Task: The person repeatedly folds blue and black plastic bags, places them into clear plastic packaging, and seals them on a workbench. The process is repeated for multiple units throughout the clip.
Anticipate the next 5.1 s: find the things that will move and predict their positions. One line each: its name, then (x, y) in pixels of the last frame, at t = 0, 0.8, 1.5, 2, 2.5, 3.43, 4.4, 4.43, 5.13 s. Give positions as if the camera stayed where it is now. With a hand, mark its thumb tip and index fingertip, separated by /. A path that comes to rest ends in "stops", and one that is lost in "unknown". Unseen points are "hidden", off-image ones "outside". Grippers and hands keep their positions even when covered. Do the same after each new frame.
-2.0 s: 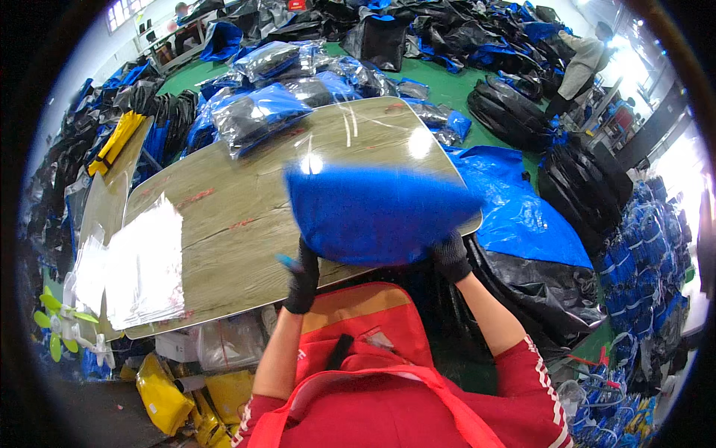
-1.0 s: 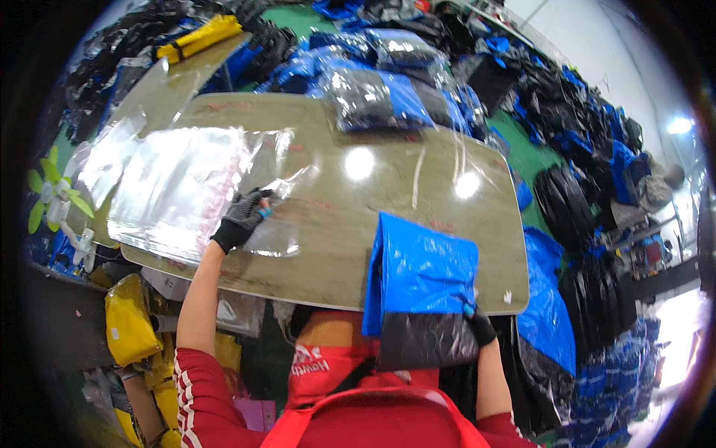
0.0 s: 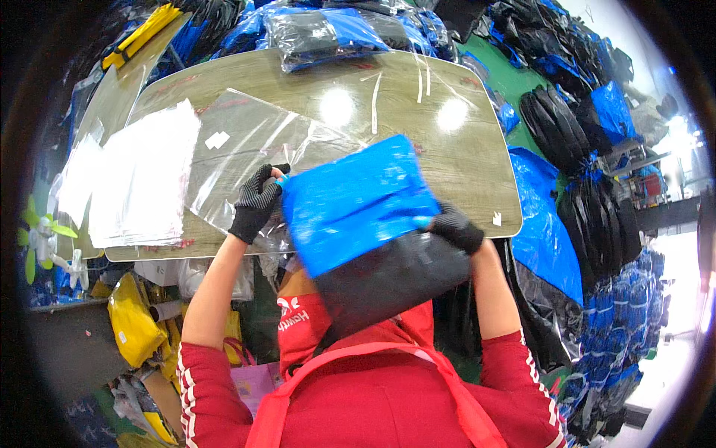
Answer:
folded blue and black bag: (375, 235) (330, 265) (327, 265) (335, 263) (335, 267) (374, 281) (392, 285) (390, 285) (385, 285)
clear plastic sleeve: (280, 168) (326, 166) (345, 160) (356, 176) (366, 178) (432, 214) (448, 258) (451, 256) (433, 256)
left hand: (283, 181)/(282, 181) (299, 240)/(298, 233) (246, 221)/(223, 208) (271, 234)/(263, 219) (279, 240)/(271, 222) (311, 242)/(310, 232) (342, 288)/(332, 254) (338, 282)/(331, 252) (341, 295)/(337, 271)
right hand: (412, 226)/(402, 210) (379, 165)/(371, 168) (373, 213)/(381, 210) (393, 185)/(386, 189) (396, 247)/(395, 246) (422, 266)/(415, 256) (428, 292)/(420, 274) (427, 292)/(421, 272) (435, 291)/(423, 272)

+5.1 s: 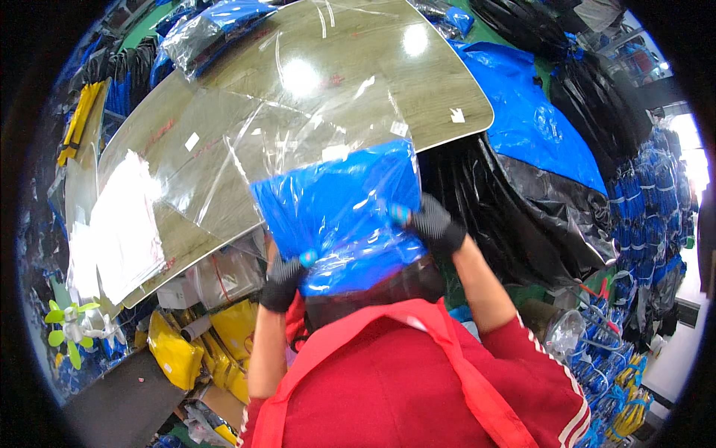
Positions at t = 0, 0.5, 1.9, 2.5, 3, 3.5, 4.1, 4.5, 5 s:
folded blue and black bag: (347, 230) (294, 130) (284, 57) (276, 99) (263, 102) (253, 74) (330, 197) (349, 214) (361, 218)
clear plastic sleeve: (332, 185) (255, 104) (252, 49) (277, 112) (266, 109) (254, 61) (316, 150) (339, 186) (354, 191)
left hand: (305, 256)/(304, 233) (275, 214)/(282, 207) (329, 154)/(315, 131) (246, 101)/(224, 53) (138, 122)/(167, 87) (106, 81)/(107, 47) (118, 133)/(148, 112) (215, 124)/(234, 118) (219, 134)/(236, 126)
right hand: (396, 219)/(387, 203) (460, 201)/(404, 121) (415, 69)/(409, 46) (377, 68)/outside (377, 27)/(359, 32) outside outside (259, 101)/(253, 100) (270, 45)/(270, 34)

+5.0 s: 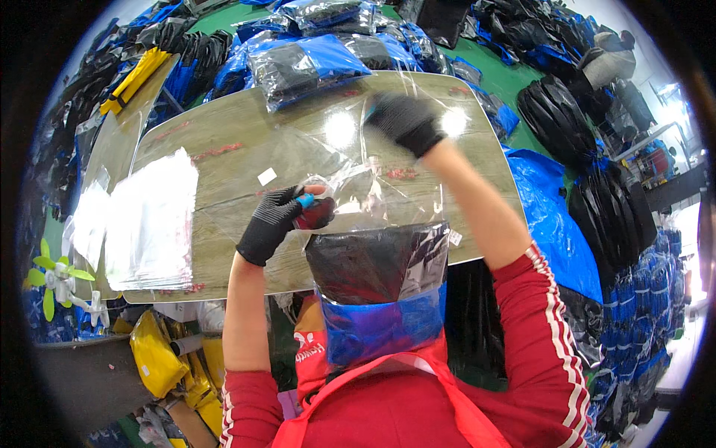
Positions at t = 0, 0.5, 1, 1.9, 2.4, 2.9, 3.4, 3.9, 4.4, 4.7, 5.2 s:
folded blue and black bag: (378, 293) (374, 295) (369, 296) (369, 291) (367, 295) (369, 297) (325, 147) (304, 59) stops
clear plastic sleeve: (378, 267) (374, 271) (368, 271) (367, 265) (367, 289) (366, 292) (326, 140) (304, 59) stops
blue and black bag with strap: (557, 241) (557, 241) (557, 241) (557, 241) (557, 241) (557, 241) (557, 241) (557, 241) (554, 272) (556, 270) (593, 278)
clear plastic sleeve: (285, 174) (285, 174) (285, 174) (285, 174) (285, 174) (285, 174) (213, 165) (195, 164) (209, 161) (209, 164) (201, 166)
left hand: (305, 193)/(319, 188) (310, 200)/(323, 193) (304, 191)/(322, 194) (288, 185)/(299, 186) (296, 287)/(313, 269) (279, 222)/(278, 212) (156, 184)/(145, 174) (164, 207)/(157, 196) (212, 211)/(207, 187) (244, 238)/(239, 213) (266, 216)/(275, 209)
right hand: (376, 123)/(378, 110) (328, 190)/(325, 178) (359, 178)/(349, 173) (527, 106)/(523, 104) (457, 257)/(445, 247) (415, 260)/(432, 221) (423, 135)/(409, 122) (513, 238)/(522, 235) (496, 235)/(496, 238) (492, 236)/(493, 237) (534, 256)/(527, 250)

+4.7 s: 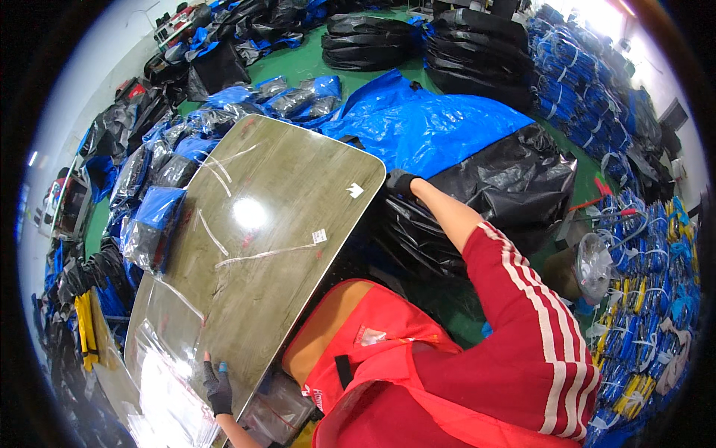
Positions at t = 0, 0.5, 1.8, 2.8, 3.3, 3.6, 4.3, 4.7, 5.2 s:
blue and black bag with strap: (453, 151) (452, 133) (308, 232) (251, 290) (247, 281) (239, 269) (259, 250) (252, 268) (254, 273)
left hand: (221, 366)/(206, 354) (213, 344)/(218, 333) (202, 285)/(191, 279) (277, 260)/(250, 239) (201, 203)/(186, 185) (186, 206)/(183, 205) (276, 225)/(261, 195) (321, 254)/(299, 221) (335, 264)/(316, 227)
right hand: (380, 186)/(384, 185) (387, 179)/(383, 179) (446, 161)/(456, 142) (281, 143)/(276, 134) (246, 155)/(241, 155) (242, 141)/(241, 140) (299, 131)/(290, 109) (355, 189)/(330, 154) (390, 257)/(377, 241)

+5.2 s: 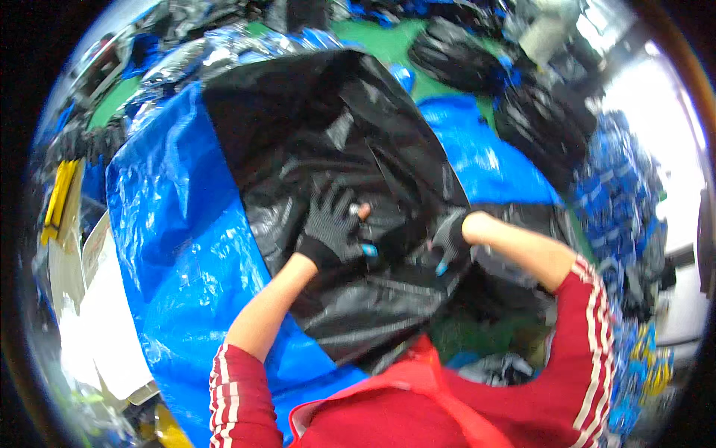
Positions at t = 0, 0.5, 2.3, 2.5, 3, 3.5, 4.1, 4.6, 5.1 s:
blue and black bag with strap: (285, 224) (251, 220) (294, 262) (298, 253) (332, 234) (341, 224) (360, 220) (335, 231) (341, 243)
left hand: (370, 251)/(368, 207) (288, 253)/(271, 217) (152, 339)/(150, 329) (184, 272)/(167, 236) (345, 189)/(341, 154) (393, 195)/(391, 162) (397, 206)/(399, 168) (401, 204)/(406, 173) (394, 220)/(405, 190)
right hand: (430, 269)/(418, 248) (228, 40)/(233, 32) (341, 219)/(333, 176) (338, 219)/(332, 175) (452, 152)/(451, 166) (439, 153)/(447, 143) (441, 171)/(442, 166) (419, 172)/(414, 158) (431, 240)/(423, 231)

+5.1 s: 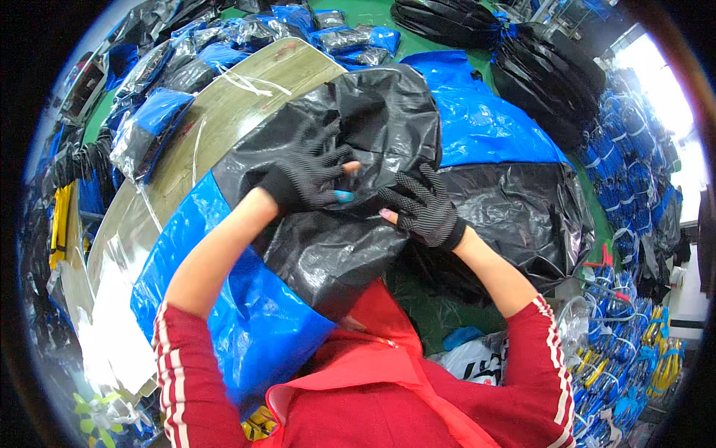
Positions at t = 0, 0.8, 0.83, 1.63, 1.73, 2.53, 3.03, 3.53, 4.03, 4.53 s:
blue and black bag with strap: (291, 230) (255, 232) (256, 229) (262, 237) (251, 238) (258, 228) (206, 275) (202, 272) (213, 272) (229, 266)
left hand: (351, 197)/(361, 162) (217, 287)/(222, 267) (199, 305)/(202, 285) (158, 332)/(142, 333) (152, 296)/(129, 281) (322, 209)/(287, 167) (310, 251)/(300, 217) (221, 244)/(202, 215) (179, 295)/(162, 277) (157, 330)/(156, 332)
right hand: (393, 217)/(382, 208) (319, 142)/(332, 139) (319, 140)/(332, 138) (316, 158)/(336, 141) (320, 157)/(335, 140) (397, 130)/(413, 122) (251, 291)/(219, 252) (242, 261)/(231, 232) (240, 233)/(238, 204) (192, 263)/(187, 233)

